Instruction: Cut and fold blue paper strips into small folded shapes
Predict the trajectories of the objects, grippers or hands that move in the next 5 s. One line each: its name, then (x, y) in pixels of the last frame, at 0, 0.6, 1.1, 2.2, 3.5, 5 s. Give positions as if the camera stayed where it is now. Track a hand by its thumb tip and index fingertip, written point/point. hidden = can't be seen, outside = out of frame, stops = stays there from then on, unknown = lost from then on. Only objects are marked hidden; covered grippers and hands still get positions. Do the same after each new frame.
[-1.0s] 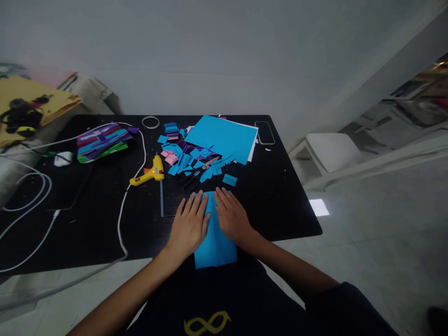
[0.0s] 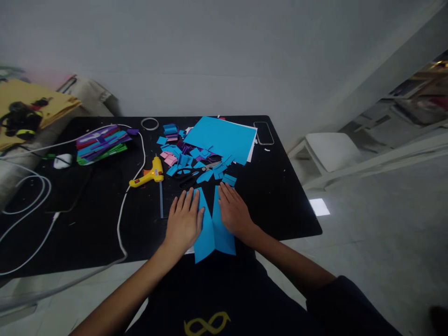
blue paper strip: (201, 225) (200, 213) (201, 213) (200, 213) (199, 214) (190, 210)
blue paper strip: (225, 221) (221, 211) (222, 210) (224, 209) (252, 192) (256, 194)
left hand: (203, 208)/(199, 191) (205, 215)/(202, 197) (204, 219)/(201, 199) (203, 218)/(200, 199) (198, 212)/(199, 208) (217, 192)/(216, 196)
right hand: (220, 200)/(216, 186) (217, 213)/(214, 197) (218, 211)/(215, 196) (221, 211)/(217, 192) (245, 187)/(235, 186) (210, 178)/(209, 176)

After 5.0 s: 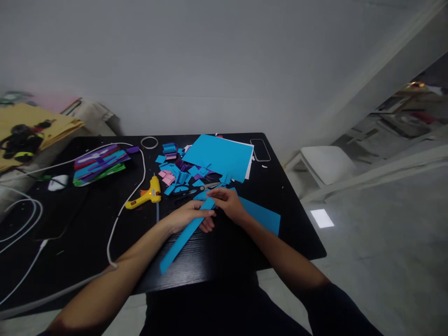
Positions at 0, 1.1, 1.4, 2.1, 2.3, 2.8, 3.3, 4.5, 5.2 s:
left hand: (216, 213)/(215, 216) (209, 203)/(208, 209) (209, 202)/(206, 205) (208, 202)/(206, 204) (206, 199)/(206, 202) (210, 206)/(209, 211) (210, 207)/(205, 212) (205, 200)/(200, 207) (206, 202)/(203, 207)
right hand: (208, 198)/(207, 195) (207, 203)/(207, 199) (208, 201)/(207, 197) (206, 201)/(208, 199) (207, 198)/(207, 197) (207, 203)/(206, 200) (209, 199)/(206, 198) (207, 204)/(207, 199) (206, 208)/(204, 200)

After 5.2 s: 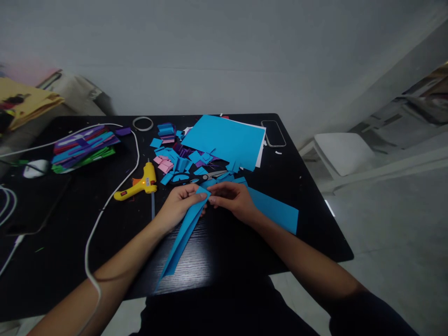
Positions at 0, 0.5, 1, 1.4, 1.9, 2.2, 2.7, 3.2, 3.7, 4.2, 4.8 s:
blue paper strip: (186, 231) (184, 232) (184, 231) (182, 233) (183, 234) (183, 234) (184, 234) (190, 234) (190, 231) (191, 232) (209, 187)
left hand: (209, 194)/(206, 199) (209, 195)/(205, 199) (209, 196)/(204, 201) (210, 198)/(205, 201) (210, 198)/(206, 201) (210, 197)/(206, 201) (210, 197)/(206, 203) (207, 190)/(206, 201) (207, 191)/(204, 200) (210, 195)/(203, 204) (195, 192)/(189, 197)
right hand: (209, 200)/(207, 191) (208, 200)/(208, 193) (208, 201)/(209, 195) (208, 202)/(209, 196) (207, 202)/(208, 196) (208, 201)/(209, 196) (209, 197)/(213, 202) (212, 197)/(215, 200) (213, 195)/(216, 199) (214, 192)/(216, 201) (239, 165)/(240, 173)

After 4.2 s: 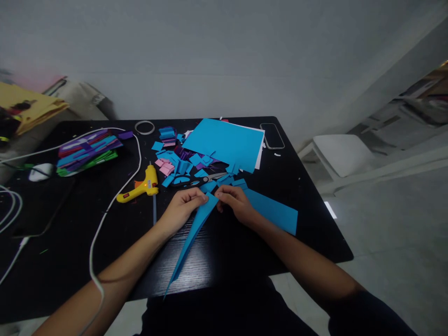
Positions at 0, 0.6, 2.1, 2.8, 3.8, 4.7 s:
blue paper strip: (193, 233) (209, 189) (227, 237) (229, 236) (231, 236) (233, 236)
left hand: (210, 197)/(204, 206) (196, 194)/(190, 199) (217, 206)/(210, 211) (210, 204)/(211, 196) (210, 205)/(211, 199) (210, 205)/(211, 200)
right hand: (214, 194)/(217, 202) (239, 168)/(239, 175) (211, 198)/(214, 200) (212, 197)/(214, 199) (210, 200)/(213, 202) (210, 200)/(212, 203)

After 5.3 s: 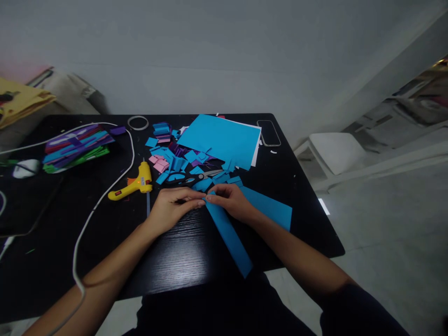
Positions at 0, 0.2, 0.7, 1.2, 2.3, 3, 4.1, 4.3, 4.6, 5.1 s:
blue paper strip: (228, 233) (228, 233) (228, 234) (227, 235) (221, 236) (220, 230) (203, 201) (206, 204) (201, 211) (202, 212)
left hand: (205, 203)/(206, 197) (205, 203)/(206, 197) (206, 202)/(206, 198) (204, 202)/(205, 197) (200, 196)/(197, 203) (197, 195)/(194, 201) (185, 177)/(183, 185) (182, 179)/(180, 186) (176, 203)/(173, 209) (197, 221)/(202, 214)
right hand: (205, 198)/(208, 200) (205, 197)/(207, 200) (205, 198)/(208, 200) (205, 198)/(207, 201) (205, 195)/(207, 199) (203, 197)/(208, 205) (201, 200)/(201, 208) (205, 202)/(206, 210) (210, 207)/(206, 202) (213, 214)/(206, 216)

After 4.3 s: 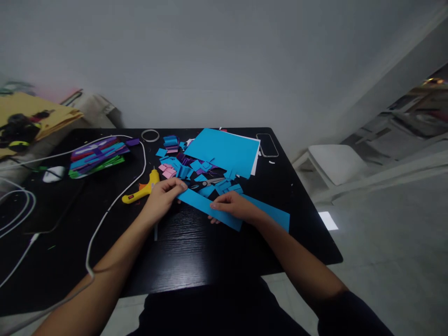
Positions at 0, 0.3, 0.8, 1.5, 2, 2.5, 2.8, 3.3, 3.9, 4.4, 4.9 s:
blue paper strip: (209, 208) (204, 215) (205, 217) (207, 217) (207, 216) (208, 216) (208, 216) (204, 216) stops
left hand: (188, 185)/(186, 191) (182, 207)/(179, 213) (200, 224)/(205, 218) (195, 224)/(206, 218) (193, 225)/(203, 218) (193, 225)/(206, 211) (194, 225)/(207, 208) (170, 231)/(180, 214) (198, 235)/(200, 217) (209, 234)/(203, 211) (192, 235)/(184, 214)
right hand: (208, 205)/(209, 213) (212, 212)/(209, 207) (216, 219)/(209, 221) (218, 221)/(209, 220) (223, 219)/(215, 216) (238, 214)/(230, 208) (228, 222)/(214, 215) (227, 223)/(215, 215) (208, 230)/(199, 218) (235, 222)/(226, 212) (238, 219)/(231, 209)

